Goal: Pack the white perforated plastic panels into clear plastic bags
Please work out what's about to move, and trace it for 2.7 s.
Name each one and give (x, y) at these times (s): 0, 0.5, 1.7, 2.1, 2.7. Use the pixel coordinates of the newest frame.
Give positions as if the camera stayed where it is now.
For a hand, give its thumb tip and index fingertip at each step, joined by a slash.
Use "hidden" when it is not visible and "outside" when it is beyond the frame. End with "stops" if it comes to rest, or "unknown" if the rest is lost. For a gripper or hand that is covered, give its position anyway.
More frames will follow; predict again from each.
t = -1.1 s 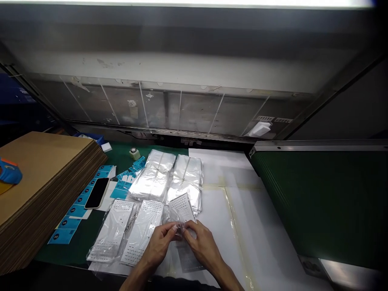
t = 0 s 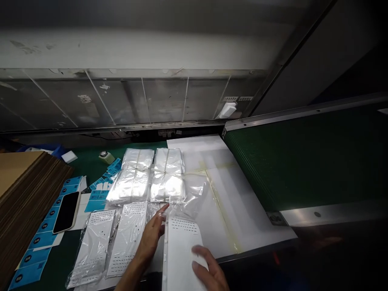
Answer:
white perforated plastic panel: (183, 255) (179, 263) hidden (177, 237) (120, 244)
clear plastic bag: (185, 206) (177, 231) hidden (176, 248) (120, 244)
left hand: (162, 212)/(167, 204) (155, 243)/(161, 230) unknown
right hand: (195, 256)/(192, 246) (195, 235)/(194, 225) unknown

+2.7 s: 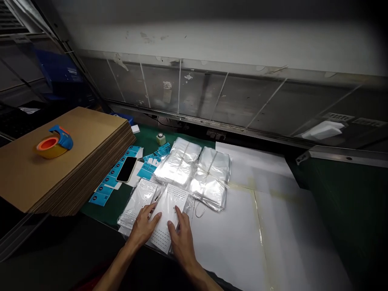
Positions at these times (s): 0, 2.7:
left hand: (161, 213)/(159, 203) outside

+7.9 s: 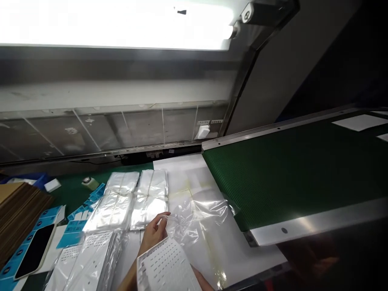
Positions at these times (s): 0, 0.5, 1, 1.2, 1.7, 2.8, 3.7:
white perforated plastic panel: hidden hidden (170, 290) outside outside (153, 257) (139, 258)
clear plastic bag: (197, 220) (179, 225) (172, 265) (172, 276) outside (156, 274) (139, 258)
left hand: (169, 216)/(171, 214) (154, 233)/(159, 223) (147, 264)/(154, 249) (146, 272)/(150, 258) outside/(148, 284) outside outside/(117, 283)

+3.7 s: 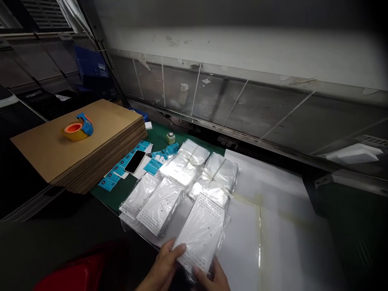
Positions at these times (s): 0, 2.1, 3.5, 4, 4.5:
white perforated plastic panel: (201, 232) hidden (193, 229) stops
clear plastic bag: (201, 232) hidden (193, 229) stops

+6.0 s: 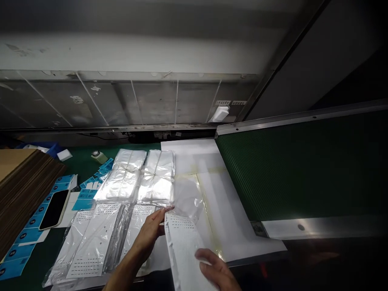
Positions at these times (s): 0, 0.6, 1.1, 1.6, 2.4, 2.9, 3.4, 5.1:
white perforated plastic panel: hidden (176, 270) (156, 263) (133, 254) (108, 243) hidden hidden (137, 252)
clear plastic bag: (185, 206) (179, 232) (167, 246) (149, 267) (118, 240) hidden hidden (137, 252)
white perforated plastic panel: outside outside outside outside outside outside outside (197, 196)
left hand: (167, 209)/(174, 206) (158, 250)/(164, 240) unknown

